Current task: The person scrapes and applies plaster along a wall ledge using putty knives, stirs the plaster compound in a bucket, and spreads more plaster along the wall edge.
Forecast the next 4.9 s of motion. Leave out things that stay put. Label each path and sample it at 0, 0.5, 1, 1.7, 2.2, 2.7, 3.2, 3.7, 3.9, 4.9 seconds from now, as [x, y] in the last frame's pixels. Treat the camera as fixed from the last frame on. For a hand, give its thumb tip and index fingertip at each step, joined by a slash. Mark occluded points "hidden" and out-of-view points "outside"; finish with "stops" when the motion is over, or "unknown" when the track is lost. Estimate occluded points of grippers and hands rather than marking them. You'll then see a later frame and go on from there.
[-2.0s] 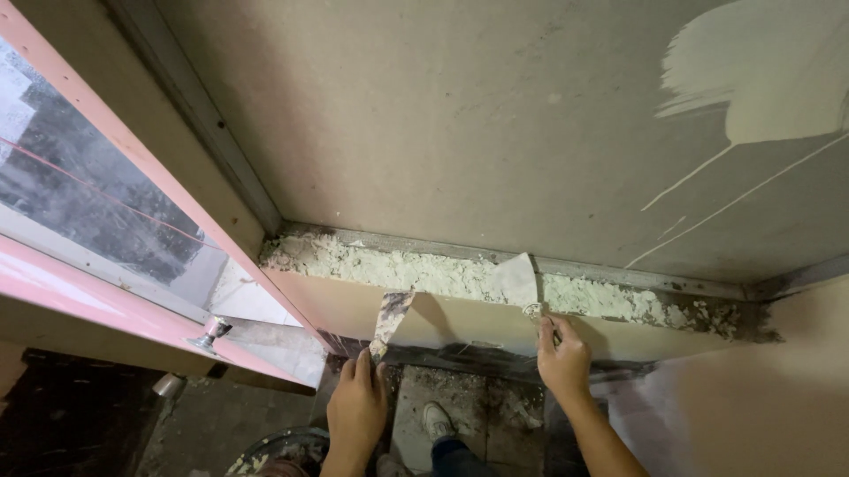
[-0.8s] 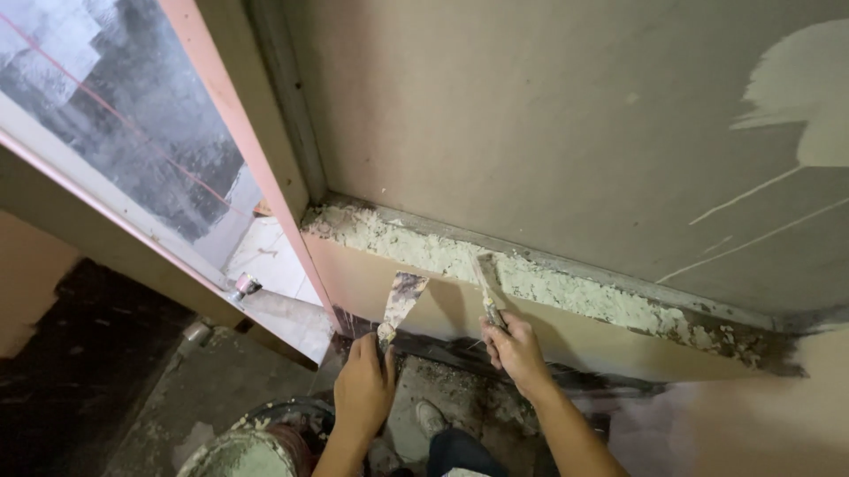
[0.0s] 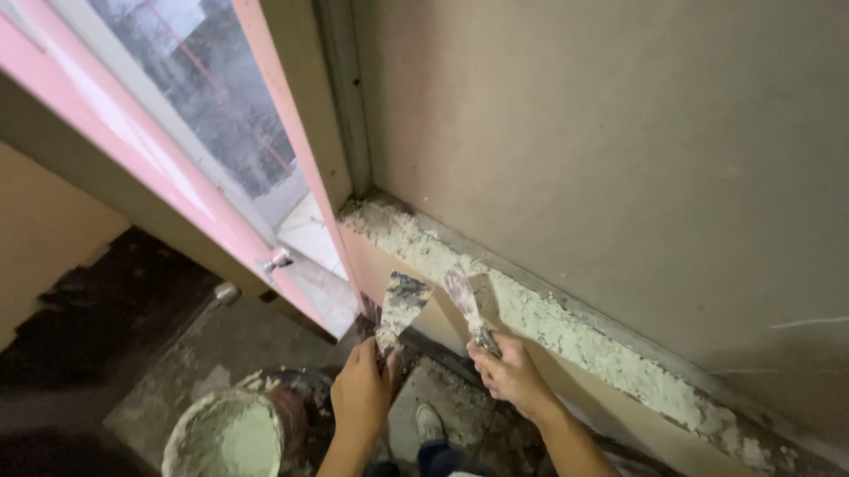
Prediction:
putty knife with dark handle and stained blade: [393, 325] [364, 348] [330, 390] [257, 464] outside outside outside outside outside [207, 451]
putty knife with yellow and black handle: [472, 315] [436, 304] [423, 311] [358, 340] [288, 396] [253, 428] [243, 422] [253, 442] [253, 446] [200, 404]
left hand: [394, 356]/[375, 342] [374, 376]/[359, 377] [345, 413]/[333, 419] outside outside outside outside outside outside [211, 465]/[200, 474]
right hand: [473, 348]/[474, 355] [450, 337]/[447, 338] [430, 337]/[436, 342] [370, 366]/[376, 369] [306, 419]/[316, 421] [269, 446]/[279, 450] [258, 442]/[266, 437] [267, 457]/[275, 452] [262, 460]/[274, 449] [205, 404]/[209, 396]

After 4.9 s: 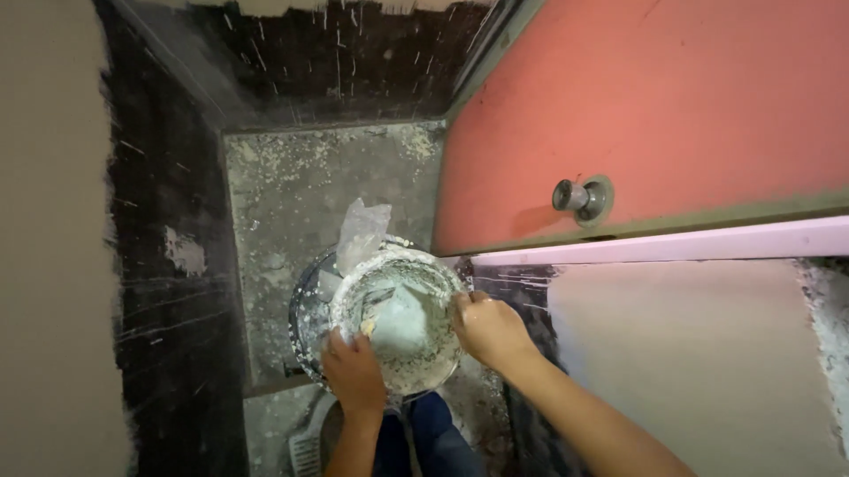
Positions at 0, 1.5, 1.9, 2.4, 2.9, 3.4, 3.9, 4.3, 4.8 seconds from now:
putty knife with dark handle and stained blade: [367, 322] [369, 305] [367, 308] [370, 309] [369, 309] [373, 309] [370, 306] [382, 311] [384, 313]
putty knife with yellow and black handle: [448, 303] [431, 298] [429, 314] [414, 306] [410, 306] [416, 306] [420, 308] [428, 315] [435, 318]
left hand: [359, 340]/[341, 334] [362, 326]/[352, 318] [361, 333]/[352, 323] [362, 325]/[346, 318] [360, 335]/[351, 322] [364, 334]/[359, 319] [358, 333]/[356, 320] [369, 338]/[366, 324] [373, 340]/[368, 326]
right hand: [458, 314]/[462, 306] [442, 317]/[437, 294] [443, 339]/[436, 315] [434, 330]/[422, 304] [431, 331]/[420, 312] [436, 330]/[423, 311] [439, 332]/[430, 313] [443, 338]/[435, 315] [451, 342]/[446, 323]

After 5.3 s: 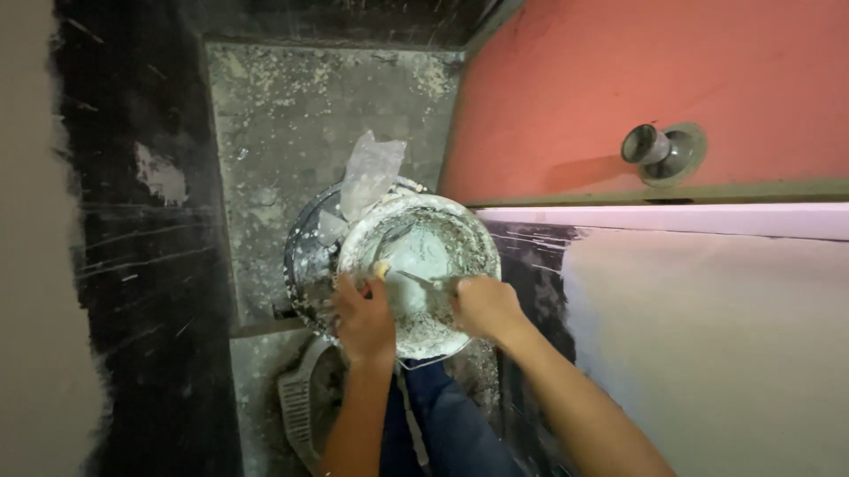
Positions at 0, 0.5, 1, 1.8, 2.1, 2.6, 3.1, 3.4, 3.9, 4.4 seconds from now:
putty knife with dark handle and stained blade: [381, 266] [380, 263] [387, 272] [373, 247] [374, 245] stops
putty knife with yellow and black handle: [435, 285] [430, 290] [448, 272] [423, 264] [424, 282] [428, 280] [426, 284] [429, 272] [443, 247] [438, 257]
left hand: [366, 292]/[367, 279] [362, 288]/[363, 276] [382, 292]/[367, 290] [351, 273]/[353, 261] [356, 270]/[354, 262] [362, 271]/[357, 261] [359, 272]/[355, 258] stops
right hand: [455, 308]/[458, 298] [443, 315]/[455, 309] [470, 300]/[461, 277] [452, 291]/[435, 262] [446, 296]/[427, 283] [450, 292]/[435, 275] [449, 301]/[439, 290] [449, 292]/[441, 279] [463, 269]/[456, 253] [461, 280]/[449, 259]

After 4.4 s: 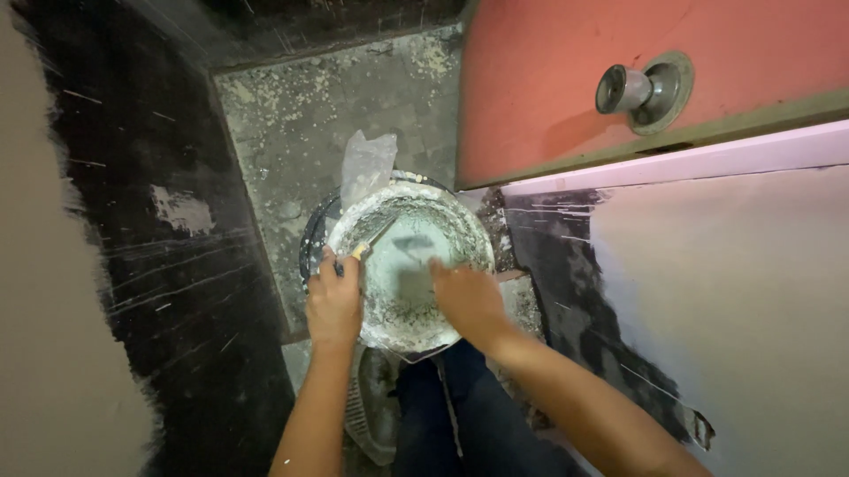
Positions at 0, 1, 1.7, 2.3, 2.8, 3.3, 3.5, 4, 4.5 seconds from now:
putty knife with yellow and black handle: [427, 260] [414, 258] [411, 260] [405, 276] [413, 266] [415, 279] [412, 259] stops
right hand: [450, 280]/[438, 261] [436, 279]/[423, 256] [427, 279]/[420, 265] [416, 296]/[418, 291] [431, 289]/[424, 271] [433, 296]/[422, 283] [432, 282]/[420, 261] [437, 287]/[421, 264] [430, 284]/[417, 260]

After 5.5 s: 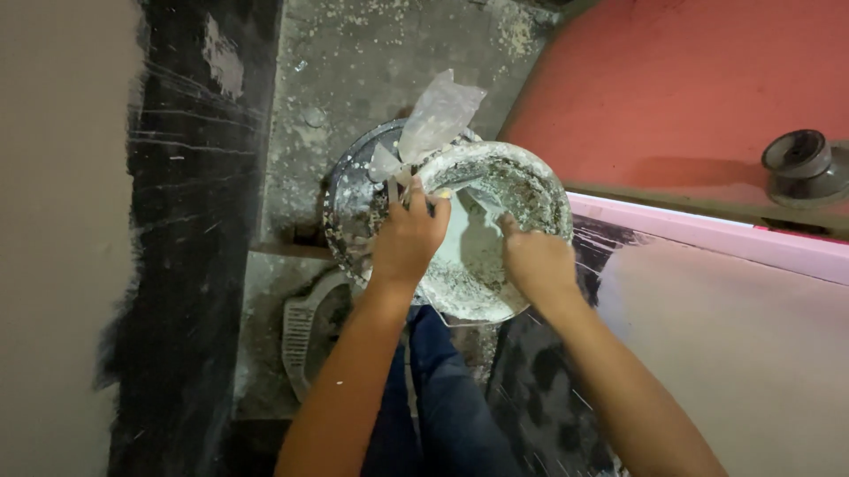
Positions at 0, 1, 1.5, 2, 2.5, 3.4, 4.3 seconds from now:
putty knife with dark handle and stained blade: [442, 195] [448, 185] [449, 181] [451, 183] [452, 188] [447, 183] [447, 211]
putty knife with yellow and black handle: [496, 216] [503, 255] [497, 248] [508, 243] [507, 248] [501, 244] [498, 251]
right hand: [511, 244]/[508, 225] [515, 271]/[526, 270] [505, 256]/[525, 256] [521, 245]/[536, 245] [518, 253]/[541, 253] [514, 251]/[539, 253] [510, 255]/[506, 240]

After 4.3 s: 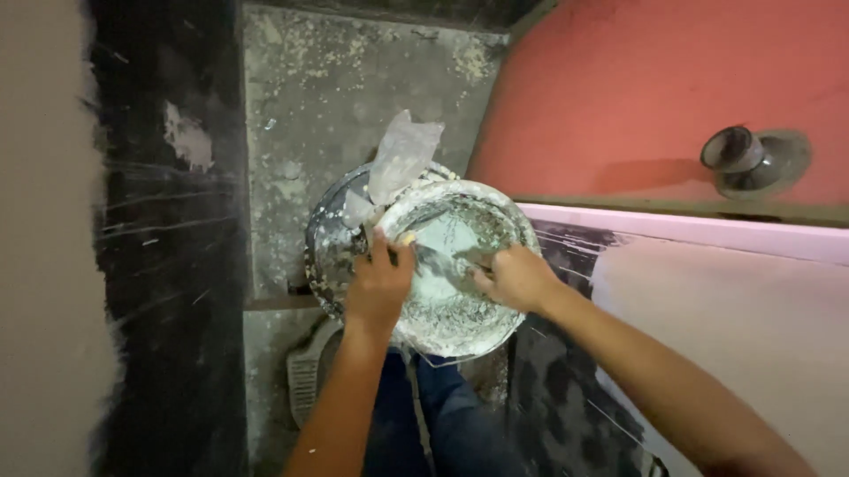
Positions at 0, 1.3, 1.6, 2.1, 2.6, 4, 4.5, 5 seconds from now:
putty knife with dark handle and stained blade: [407, 237] [403, 248] [403, 246] [403, 250] [439, 353] outside outside outside
putty knife with yellow and black handle: [463, 269] [445, 288] [447, 291] [472, 296] [582, 385] outside outside outside
left hand: [387, 252]/[388, 247] [380, 267]/[383, 261] [379, 265]/[384, 260] [390, 268]/[382, 257] [432, 389]/[398, 388] outside outside outside
right hand: [474, 272]/[470, 257] [456, 296]/[453, 281] [463, 300]/[471, 293] [500, 305]/[495, 295] [625, 406]/[603, 417] outside outside outside

